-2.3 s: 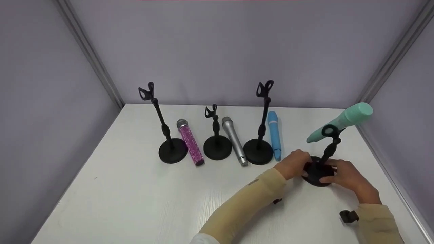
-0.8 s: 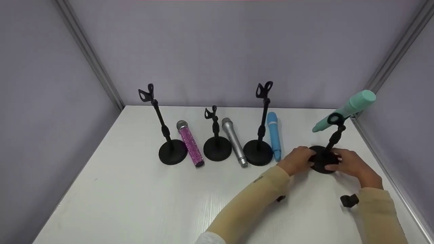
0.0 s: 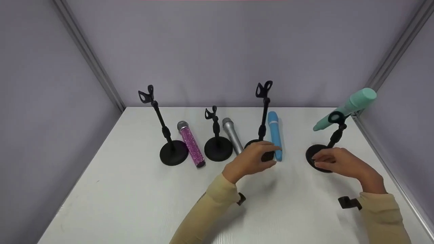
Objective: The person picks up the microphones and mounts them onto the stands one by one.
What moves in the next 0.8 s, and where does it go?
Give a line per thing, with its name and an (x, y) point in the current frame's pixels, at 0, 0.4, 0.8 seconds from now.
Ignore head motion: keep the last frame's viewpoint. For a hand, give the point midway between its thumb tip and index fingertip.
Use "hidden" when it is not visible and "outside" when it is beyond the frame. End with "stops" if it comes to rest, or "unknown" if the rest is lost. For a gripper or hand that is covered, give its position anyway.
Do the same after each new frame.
left hand: (278, 155) (257, 151) (247, 148)
right hand: (314, 162) (304, 160) (298, 154)

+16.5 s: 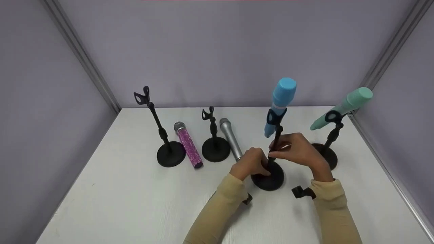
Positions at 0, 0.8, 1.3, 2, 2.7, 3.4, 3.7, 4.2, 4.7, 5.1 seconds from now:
black microphone stand: (275, 148) (274, 148) (274, 148) (274, 148) (274, 147) (274, 147) (274, 150) (271, 157) stops
blue microphone: (279, 107) (279, 108) (279, 107) (279, 107) (278, 107) (279, 107) (277, 112) (274, 126) stops

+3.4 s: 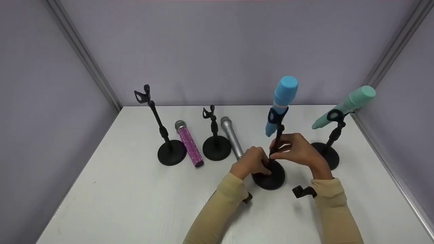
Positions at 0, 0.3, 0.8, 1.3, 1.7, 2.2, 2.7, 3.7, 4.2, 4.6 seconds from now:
black microphone stand: (275, 146) (275, 149) (272, 156) stops
blue microphone: (280, 106) (279, 111) (275, 125) stops

